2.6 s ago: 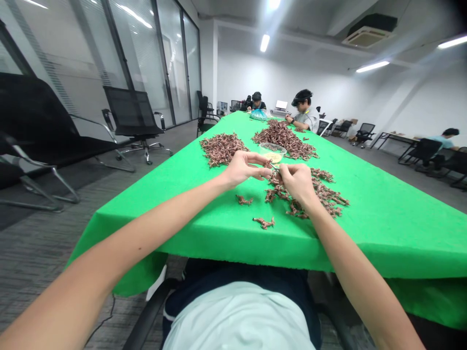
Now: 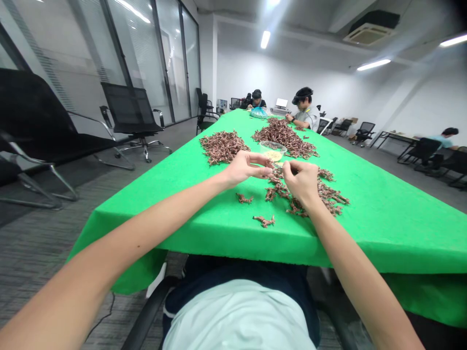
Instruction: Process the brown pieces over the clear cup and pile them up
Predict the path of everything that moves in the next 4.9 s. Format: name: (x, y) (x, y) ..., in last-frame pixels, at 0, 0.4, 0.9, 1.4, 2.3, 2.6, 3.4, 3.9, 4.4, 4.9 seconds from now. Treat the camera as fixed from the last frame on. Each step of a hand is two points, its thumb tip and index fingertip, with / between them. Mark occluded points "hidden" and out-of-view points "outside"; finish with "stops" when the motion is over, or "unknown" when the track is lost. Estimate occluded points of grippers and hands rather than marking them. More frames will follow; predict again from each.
left hand: (274, 173)/(274, 165) (275, 174)/(274, 166) (275, 174)/(274, 166) (275, 173)/(273, 165) (275, 173)/(273, 165) (275, 173)/(273, 165) (274, 175)/(272, 166) (271, 162)/(273, 167) (271, 159)/(276, 168) (272, 173)/(274, 165)
right hand: (286, 164)/(292, 179) (285, 164)/(292, 179) (285, 164)/(292, 179) (285, 164)/(291, 179) (285, 165)/(289, 180) (284, 164)/(289, 180) (282, 167)/(283, 183) (288, 163)/(288, 170) stops

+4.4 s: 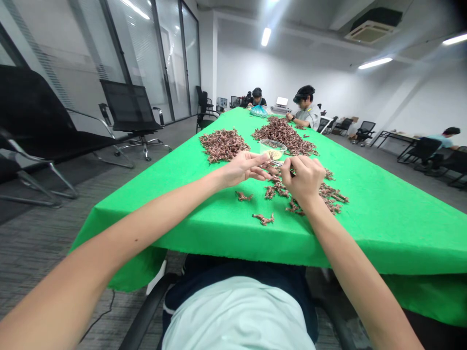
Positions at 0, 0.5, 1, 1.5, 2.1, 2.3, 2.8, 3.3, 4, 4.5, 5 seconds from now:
brown twig-like piece: (271, 158) (270, 163) (271, 161) (272, 162) (253, 161) hidden hidden hidden hidden hidden hidden
brown twig-like piece: (244, 197) (244, 197) (244, 197) (244, 197) (244, 197) (244, 197) (244, 197) (244, 197) (245, 197) (257, 179) (262, 161)
left hand: (271, 157)/(275, 166) (271, 171)/(273, 163) (271, 171)/(273, 157) (271, 172)/(272, 161) (258, 160)/(253, 157) unknown
right hand: (287, 161)/(287, 170) (285, 163)/(285, 170) (283, 162)/(282, 166) (291, 159)/(286, 166) (290, 159)/(284, 166) (286, 161)/(281, 169) (280, 166)/(277, 174) (279, 167)/(277, 175) (278, 168)/(283, 180) (279, 167)/(286, 181) (280, 166)/(287, 180)

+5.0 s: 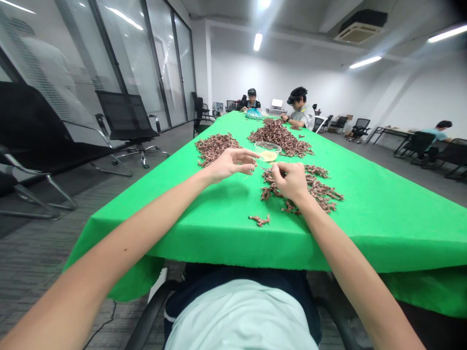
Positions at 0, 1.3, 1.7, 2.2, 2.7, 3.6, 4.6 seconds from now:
left hand: (256, 170)/(260, 159) (258, 175)/(260, 167) (258, 176)/(260, 169) (259, 173)/(258, 168) (259, 169)/(261, 169) (260, 171)/(261, 171) (260, 171)/(260, 165)
right hand: (273, 167)/(281, 181) (272, 167)/(280, 181) (272, 166)/(278, 183) (272, 166)/(275, 182) (276, 166)/(277, 170) (274, 167)/(277, 176) (278, 165)/(279, 172)

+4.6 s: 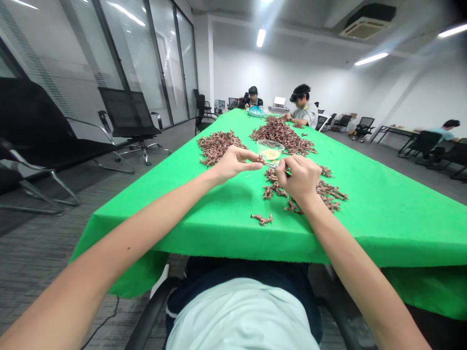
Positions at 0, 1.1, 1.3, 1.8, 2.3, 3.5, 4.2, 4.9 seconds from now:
left hand: (264, 169)/(263, 163) (264, 175)/(265, 169) (263, 177)/(265, 169) (263, 174)/(263, 166) (264, 174)/(263, 167) (265, 172)/(263, 164) (265, 174)/(264, 170) (264, 180)/(264, 171)
right hand: (281, 163)/(283, 171) (279, 166)/(283, 174) (278, 166)/(285, 180) (279, 164)/(285, 178) (278, 163)/(285, 177) (280, 163)/(282, 175) (279, 167)/(282, 170) (275, 168)/(283, 182)

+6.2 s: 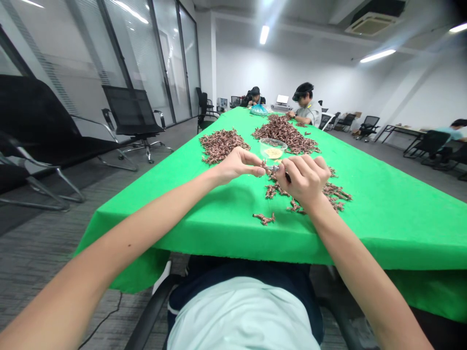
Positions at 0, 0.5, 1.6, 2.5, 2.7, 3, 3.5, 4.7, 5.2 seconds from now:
right hand: (280, 168)/(284, 171) (280, 169)/(283, 170) (277, 171)/(290, 183) (279, 165)/(289, 179) (278, 166)/(288, 181) (276, 170)/(281, 186) (275, 168)/(278, 185) (280, 166)/(283, 174) (279, 167)/(285, 180)

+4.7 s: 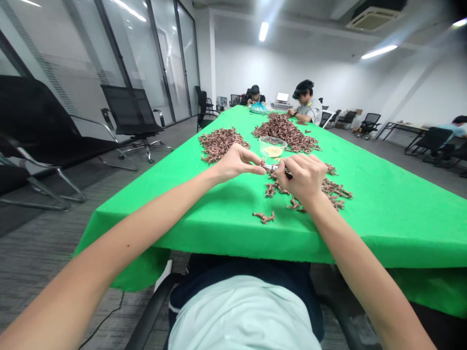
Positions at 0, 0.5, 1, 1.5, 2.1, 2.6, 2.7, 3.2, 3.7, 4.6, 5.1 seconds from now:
small black-handled cutters: (279, 170) (275, 168) (279, 162) (280, 161) (282, 160) (290, 157) (301, 152) (349, 167) (336, 174) (307, 179) (319, 176)
pile of brown twig-like pieces: (309, 186) (309, 186) (309, 186) (309, 186) (309, 186) (309, 186) (309, 186) (311, 184) (306, 184) (303, 190) (300, 190)
left hand: (266, 176)/(265, 167) (266, 178)/(266, 168) (269, 175)/(267, 167) (265, 170)/(262, 166) (238, 153)/(231, 151) (223, 149)/(216, 142) (227, 147)/(219, 141) (272, 225)/(281, 183) (306, 199)/(294, 170) (296, 214)/(286, 182) (279, 209)/(276, 191)
right hand: (280, 164)/(283, 172) (279, 165)/(285, 179) (285, 161)/(291, 176) (286, 160)/(291, 174) (286, 160)/(291, 173) (296, 154)/(293, 165) (307, 149)/(300, 160) (349, 161)/(343, 167) (333, 179)/(332, 182) (304, 183)/(304, 187) (312, 175)/(308, 177)

